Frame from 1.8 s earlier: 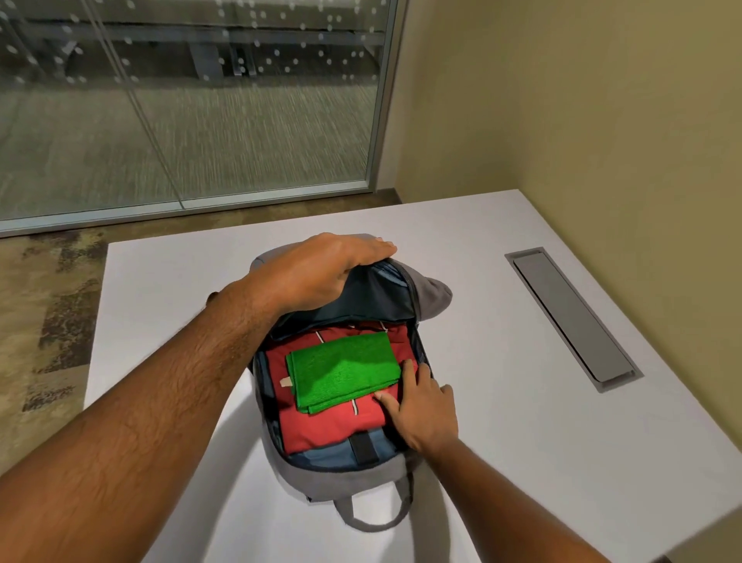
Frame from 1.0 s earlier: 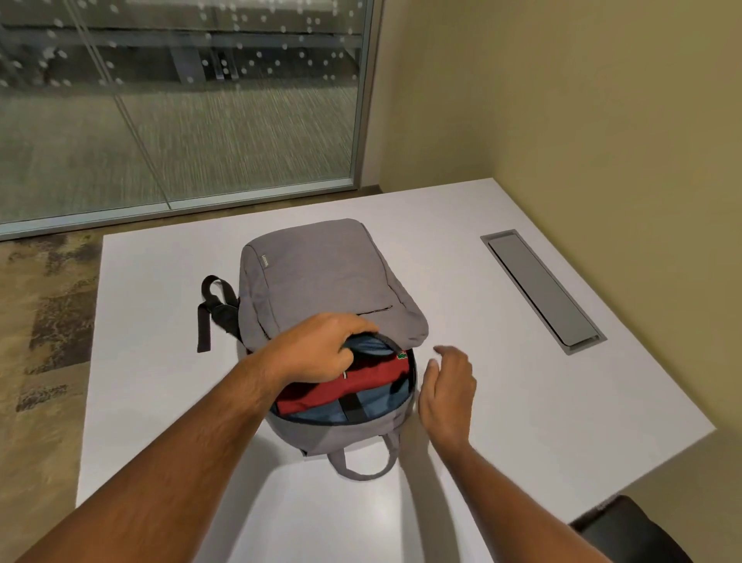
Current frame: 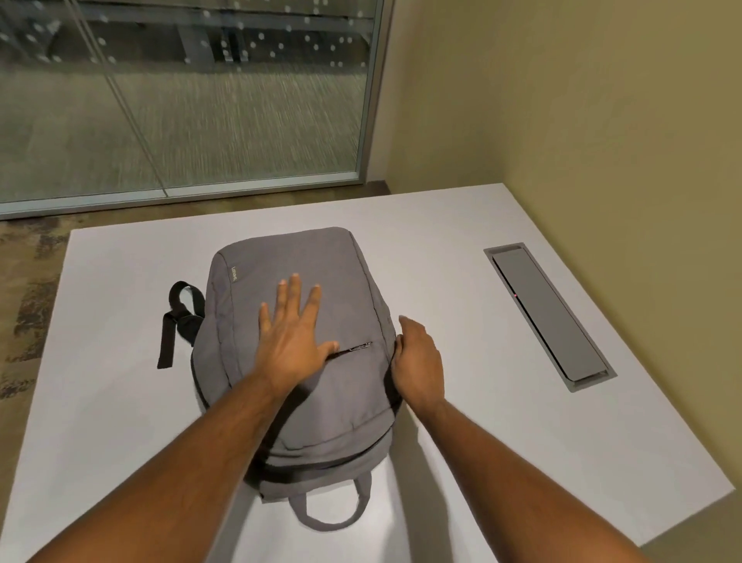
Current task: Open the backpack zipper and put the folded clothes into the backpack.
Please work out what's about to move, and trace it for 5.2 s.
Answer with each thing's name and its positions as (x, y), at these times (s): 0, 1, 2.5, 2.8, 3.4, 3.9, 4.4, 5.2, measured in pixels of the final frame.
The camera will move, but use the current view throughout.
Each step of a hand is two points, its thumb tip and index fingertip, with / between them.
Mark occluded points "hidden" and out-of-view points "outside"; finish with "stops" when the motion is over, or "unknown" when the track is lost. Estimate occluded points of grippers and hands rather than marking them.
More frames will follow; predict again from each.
gray backpack: (298, 354) (302, 352) (292, 360) (289, 364) (291, 363) (293, 366) (302, 379) (304, 396)
left hand: (338, 340)/(312, 281) (334, 341)/(305, 289) (318, 470)/(312, 497) (341, 481)/(338, 508) (330, 492)/(332, 511) (240, 485)/(244, 483) (185, 426)/(202, 412) (211, 377)/(213, 366)
right hand: (403, 337)/(398, 332) (410, 337)/(404, 343) (350, 504)/(341, 504) (344, 507)/(337, 515) (344, 470)/(343, 496) (361, 482)/(361, 510) (387, 505)/(393, 537) (364, 495)/(392, 490)

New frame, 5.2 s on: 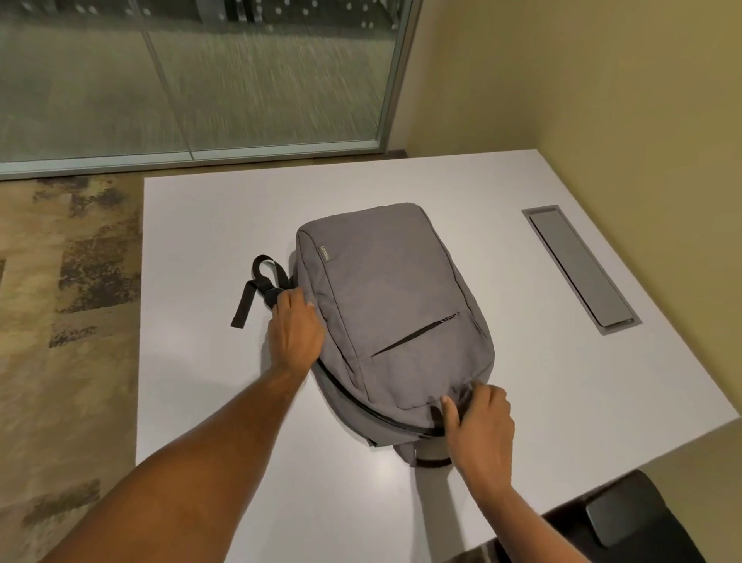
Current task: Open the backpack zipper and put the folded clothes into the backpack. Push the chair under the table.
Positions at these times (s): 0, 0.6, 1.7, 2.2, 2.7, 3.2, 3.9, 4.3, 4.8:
gray backpack: (392, 319) (394, 321) (505, 278) (561, 262) (587, 261) (583, 256) stops
left hand: (306, 304)/(303, 297) (354, 314)/(326, 288) (484, 271)/(460, 249) (548, 255)/(521, 235) (579, 253)/(549, 232) (579, 276)/(566, 249) (707, 430)/(696, 379) outside outside
right hand: (445, 400)/(467, 397) (395, 391)/(436, 326) (514, 335)/(554, 296) (568, 316)/(608, 282) (598, 312)/(636, 283) (636, 312)/(648, 302) outside outside outside

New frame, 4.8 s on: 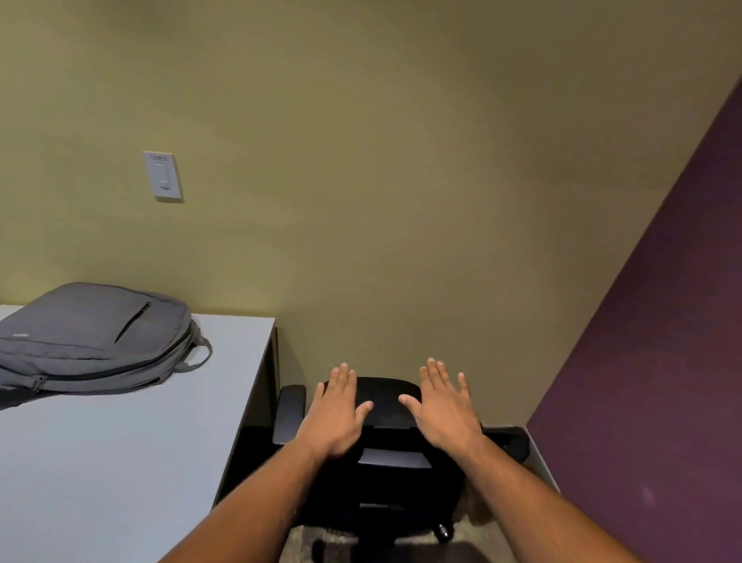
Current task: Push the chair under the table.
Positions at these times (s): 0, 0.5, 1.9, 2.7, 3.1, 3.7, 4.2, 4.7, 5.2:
black office chair: (385, 459) (413, 467) outside outside outside outside outside outside outside
left hand: (368, 398)/(350, 366) (386, 431)/(377, 413) outside/(369, 533) outside outside outside outside outside outside
right hand: (402, 391)/(426, 362) (469, 436)/(475, 414) (498, 549)/(481, 516) outside outside outside outside outside (314, 556)/(282, 554)

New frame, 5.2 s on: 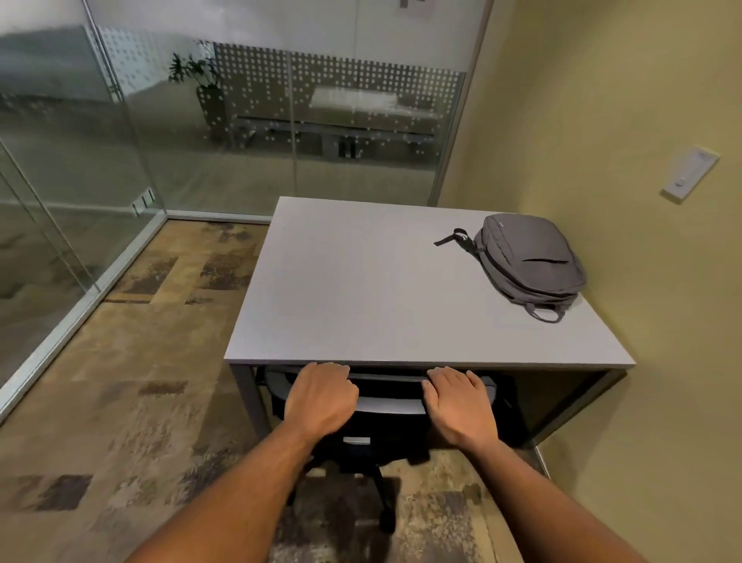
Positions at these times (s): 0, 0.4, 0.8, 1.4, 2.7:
black office chair: (369, 420) (375, 395) (376, 381) stops
left hand: (341, 380)/(346, 391) (340, 351)/(341, 363) (343, 342)/(343, 350) (343, 345)/(344, 349) (349, 337)/(343, 337)
right hand: (429, 380)/(427, 374) (421, 351)/(422, 346) (420, 337)/(420, 334) stops

